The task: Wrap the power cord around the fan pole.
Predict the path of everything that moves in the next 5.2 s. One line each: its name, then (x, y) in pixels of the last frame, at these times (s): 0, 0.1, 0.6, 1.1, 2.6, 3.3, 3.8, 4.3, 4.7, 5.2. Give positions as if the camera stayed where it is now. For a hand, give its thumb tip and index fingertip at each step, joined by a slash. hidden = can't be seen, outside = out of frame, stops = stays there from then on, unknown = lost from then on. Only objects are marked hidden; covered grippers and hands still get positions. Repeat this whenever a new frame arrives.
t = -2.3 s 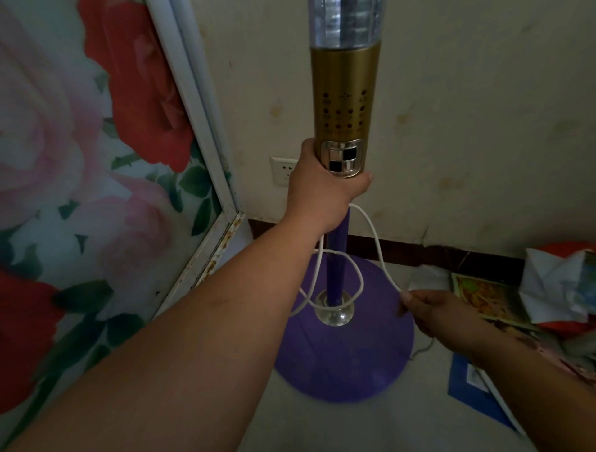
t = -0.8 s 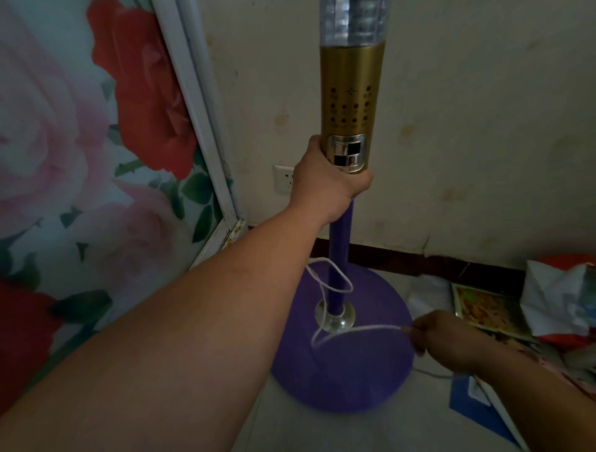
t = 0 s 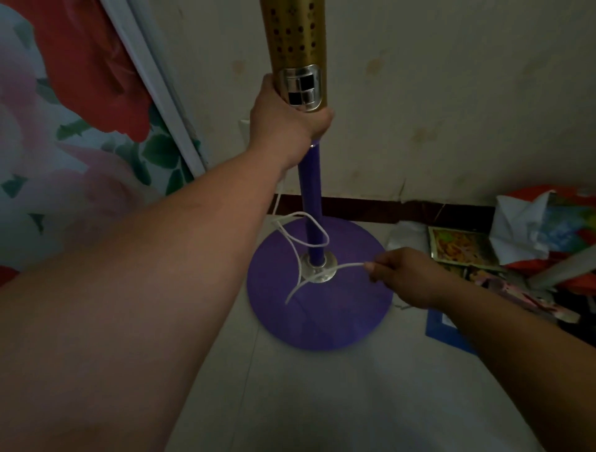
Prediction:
white power cord with plug: (305, 261) (305, 262) (310, 263) (309, 263) (331, 218) (322, 238) (328, 235) (383, 220) (332, 204) (299, 234)
left hand: (333, 114)/(299, 82) (334, 114)/(299, 82) (333, 119)/(301, 88) (318, 108)/(288, 77) (318, 184)/(296, 153) (357, 262)/(365, 264) (386, 285)/(381, 288) (334, 210)/(330, 181) (285, 201)/(301, 200) (258, 209)/(255, 187)
right hand: (364, 261)/(373, 282) (364, 262)/(374, 281) (368, 268)/(382, 289) (358, 273)/(375, 294) (344, 218)/(332, 216) (378, 200)/(368, 230) (411, 195)/(399, 204) (479, 174)/(457, 200) (379, 190)/(366, 208) (305, 273)/(299, 251)

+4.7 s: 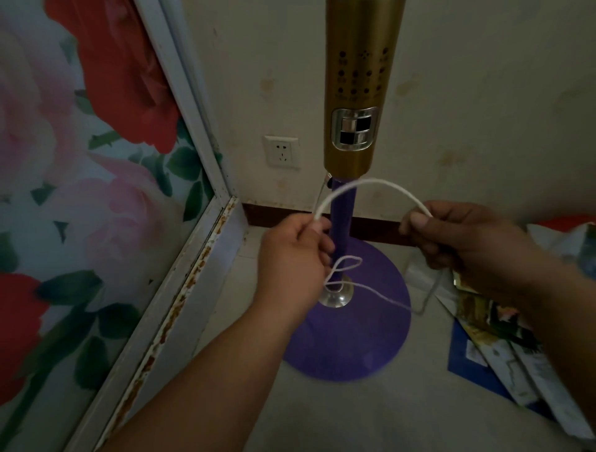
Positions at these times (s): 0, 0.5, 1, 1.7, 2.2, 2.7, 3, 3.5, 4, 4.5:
white power cord with plug: (363, 228) (327, 258) (344, 245) (328, 241) (311, 253) (343, 253) (361, 253) (348, 264) (343, 269) (344, 280)
left hand: (312, 222)/(330, 222) (284, 229)/(281, 206) (298, 233)/(311, 220) (311, 217)/(342, 236) (278, 216)/(285, 217) (290, 211)/(316, 238) (341, 191)/(343, 200) (328, 214)/(333, 238) (307, 230)/(322, 226) (321, 219)/(331, 224)
right hand: (417, 217)/(401, 234) (334, 303)/(325, 276) (374, 269)/(370, 264) (351, 238)/(331, 228) (331, 285)/(329, 255) (381, 219)/(368, 246) (392, 209)/(385, 247) (366, 234)/(354, 244) (367, 236)/(355, 245) (360, 226)/(349, 245)

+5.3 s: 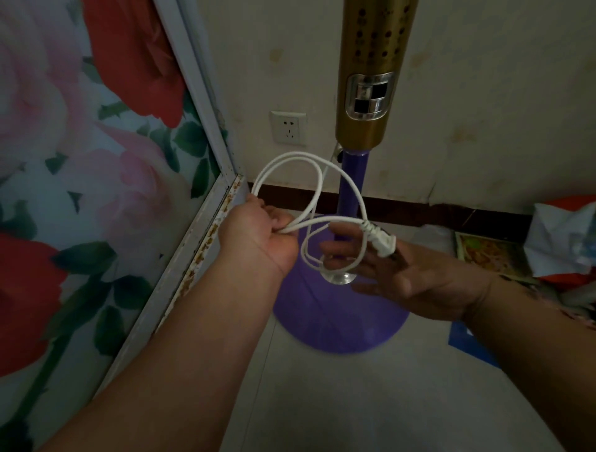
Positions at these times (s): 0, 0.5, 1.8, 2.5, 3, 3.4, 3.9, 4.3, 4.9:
white power cord with plug: (317, 210) (345, 206) (366, 248) (355, 223) (355, 233) (355, 247) (333, 211) (347, 222) (355, 228)
left hand: (257, 199)/(262, 191) (314, 223)/(328, 230) (331, 205)/(342, 195) (312, 197)/(327, 200) (336, 228)/(341, 209) (341, 204)/(348, 223) (293, 175)/(301, 190) (303, 181)/(315, 199) (369, 201)/(343, 207)
right hand: (384, 290)/(334, 235) (375, 189)/(358, 228) (369, 216)/(370, 233) (359, 235)/(355, 236) (384, 194)/(376, 216) (359, 199)/(355, 220) (380, 219)/(357, 210) (385, 221)/(374, 235) (371, 216)/(362, 217)

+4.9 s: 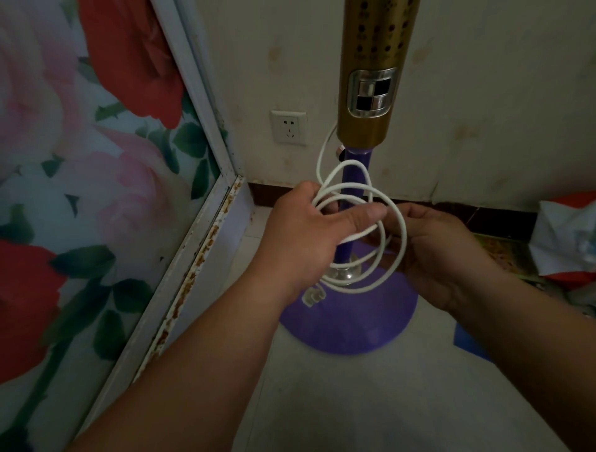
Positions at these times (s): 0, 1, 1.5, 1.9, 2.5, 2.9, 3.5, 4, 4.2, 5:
white power cord with plug: (359, 228) (361, 229) (370, 238) (370, 240) (383, 242) (384, 246) (369, 247) (375, 238) (377, 222) (361, 200)
left hand: (374, 201)/(346, 207) (352, 231)/(345, 222) (356, 233)/(359, 235) (346, 218)/(353, 222) (403, 266)/(379, 250) (368, 241)/(360, 242) (344, 212)/(344, 209) (359, 222)/(368, 198) (349, 200)/(354, 197) (354, 207)/(349, 194)
right hand: (375, 216)/(365, 218) (387, 203)/(375, 210) (372, 208)/(360, 214) (384, 191)/(377, 219) (381, 193)/(384, 225) (392, 202)/(386, 235) (363, 238)/(354, 227) (367, 233)/(363, 226) (366, 213)/(370, 183) (362, 177)/(359, 176)

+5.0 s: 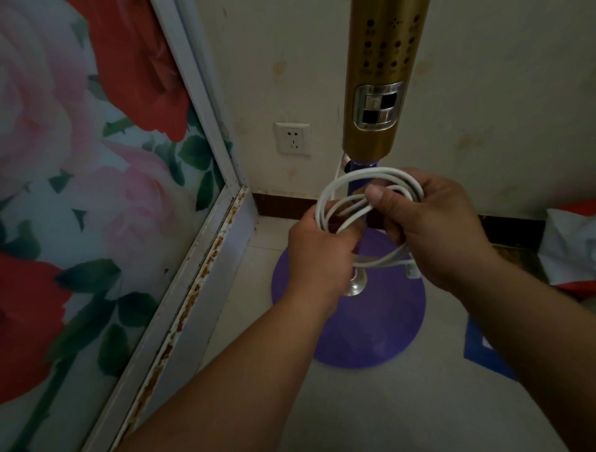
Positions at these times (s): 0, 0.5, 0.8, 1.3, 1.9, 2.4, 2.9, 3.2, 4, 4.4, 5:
white power cord with plug: (368, 212) (366, 213) (364, 215) (344, 194) (359, 206) (347, 208) (345, 211) (351, 217) (340, 251) (343, 251) (339, 256)
left hand: (361, 219)/(355, 206) (379, 229)/(329, 155) (357, 208)/(342, 194) (307, 173)/(314, 181) (322, 193)/(334, 197) (312, 197)/(323, 200) (310, 202)/(321, 201) (311, 202)/(320, 205) (337, 220)/(330, 205) (331, 221)/(328, 201) (331, 229)/(331, 207)
right hand: (369, 190)/(366, 189) (358, 193)/(360, 192) (360, 185)/(357, 181) (396, 244)/(374, 231) (443, 172)/(442, 168) (438, 174)/(430, 172) (443, 171)/(435, 149) (394, 170)/(366, 177) (353, 220)/(344, 223) (359, 228)/(345, 229) (364, 228)/(378, 191)

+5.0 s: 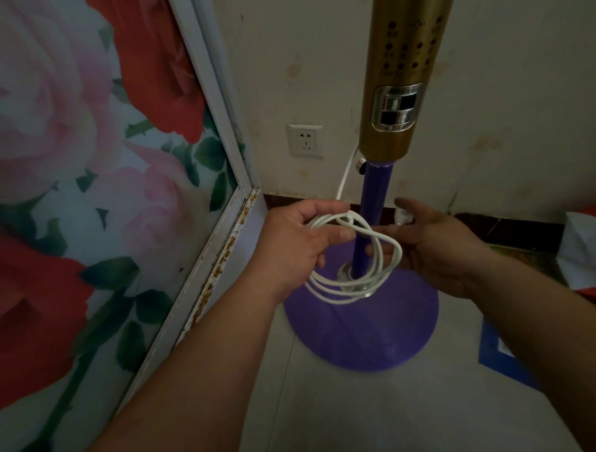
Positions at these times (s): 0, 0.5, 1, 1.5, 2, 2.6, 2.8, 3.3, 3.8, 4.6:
left hand: (347, 230)/(347, 207) (354, 228)/(340, 209) (345, 224)/(341, 211) (351, 222)/(349, 217) (349, 239)/(362, 231) (346, 237)/(350, 218) (346, 241)/(352, 215) (344, 236)/(356, 210) (345, 233)/(352, 205) (345, 213)/(354, 210)
right hand: (379, 229)/(393, 193) (365, 235)/(360, 222) (378, 229)/(359, 233) (359, 275)/(356, 202) (317, 244)/(307, 219) (423, 196)/(404, 198) (405, 214)/(403, 213) (379, 225)/(365, 228) (370, 261)/(355, 239) (350, 232)/(363, 201)

